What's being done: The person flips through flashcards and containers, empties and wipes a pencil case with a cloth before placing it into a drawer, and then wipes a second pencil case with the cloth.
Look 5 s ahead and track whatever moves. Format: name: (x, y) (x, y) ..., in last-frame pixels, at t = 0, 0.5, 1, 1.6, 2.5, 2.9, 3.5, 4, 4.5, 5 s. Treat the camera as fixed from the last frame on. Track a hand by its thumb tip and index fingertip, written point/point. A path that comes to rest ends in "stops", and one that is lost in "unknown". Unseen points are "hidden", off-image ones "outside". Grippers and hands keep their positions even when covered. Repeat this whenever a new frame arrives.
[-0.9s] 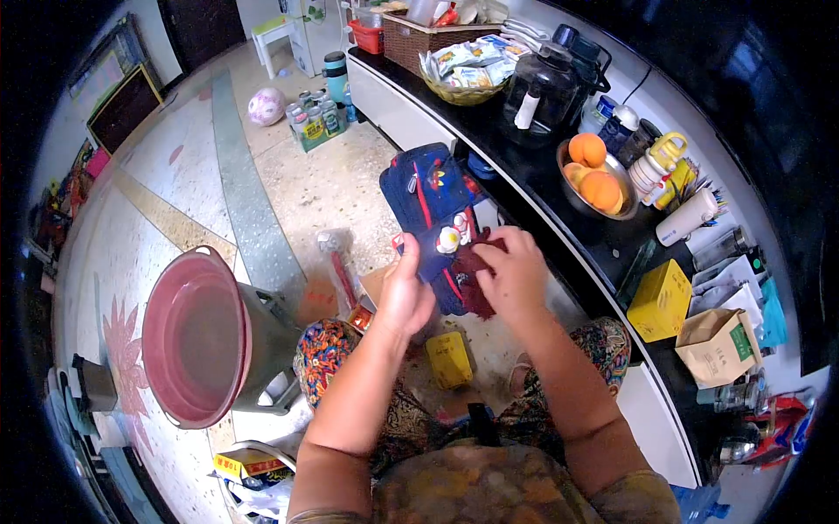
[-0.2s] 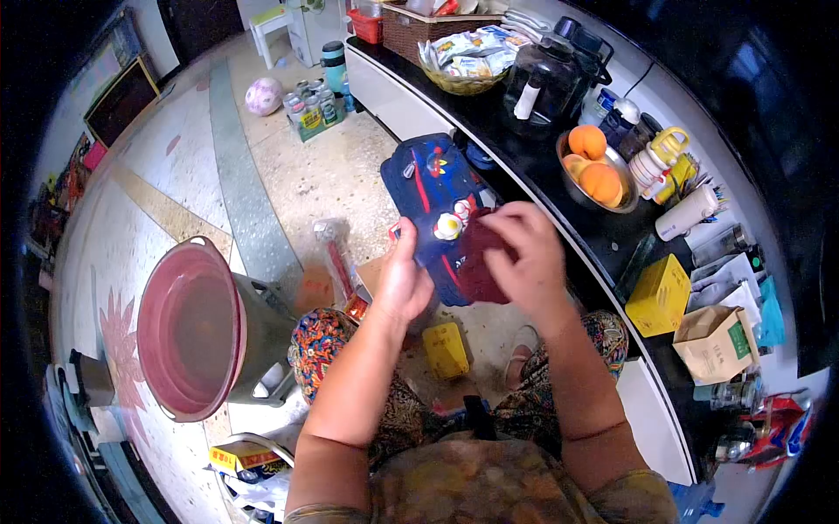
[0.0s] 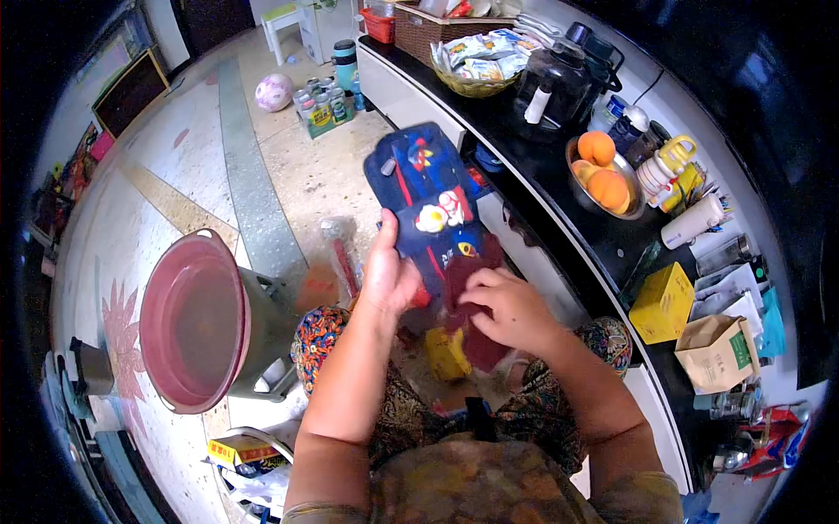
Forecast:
blue cartoon pencil case: (430, 214) (425, 211) (425, 214) (411, 214) (438, 214) (443, 216) (452, 214) (469, 236) (475, 231) (471, 222)
dark red cloth: (475, 304) (518, 270) (530, 267) (486, 290) (560, 245) (536, 282) (506, 327) (505, 330) (502, 324) (500, 315)
left hand: (385, 209)/(427, 203) (407, 216)/(410, 199) (409, 218)/(416, 206) (414, 223)/(410, 207) (424, 221)/(428, 207) (414, 222)/(420, 208) (417, 217)/(427, 205) (463, 255)/(424, 202) (480, 272)/(472, 248) (464, 252)/(432, 221)
right hand: (483, 308)/(475, 291) (533, 289)/(531, 256) (545, 262)/(550, 242) (493, 284)/(493, 268) (563, 254)/(567, 231) (549, 270)/(549, 255) (522, 286)/(509, 274) (500, 290)/(498, 283) (496, 289)/(492, 275) (501, 278)/(498, 273)

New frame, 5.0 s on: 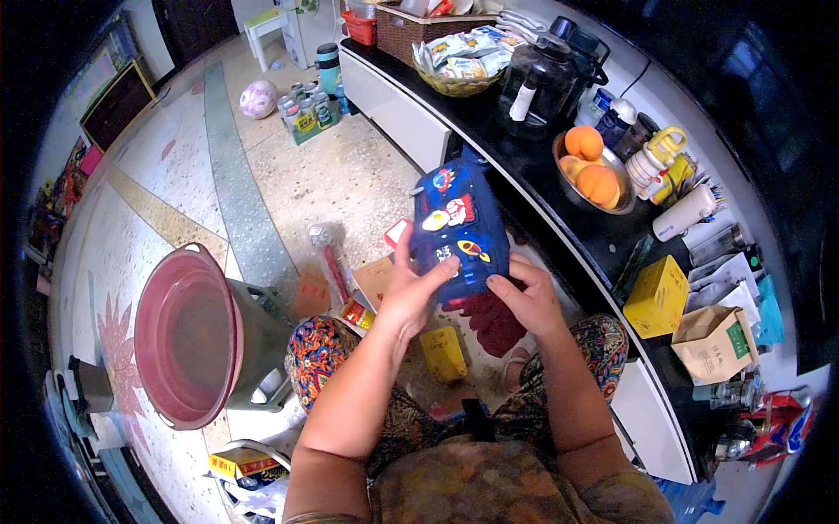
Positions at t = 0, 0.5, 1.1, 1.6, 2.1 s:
blue cartoon pencil case: (459, 227) (429, 216) (445, 212) (441, 215) (453, 215)
dark red cloth: (492, 320) (523, 288) (488, 309) (509, 295) (501, 317)
left hand: (452, 258)/(420, 226) (447, 254)/(393, 201) (456, 263)/(413, 212) (445, 258)/(403, 211) (451, 263)/(410, 213)
right hand: (492, 282)/(488, 277) (532, 265)/(536, 250) (492, 287)/(485, 269) (516, 275)/(514, 255) (503, 290)/(495, 276)

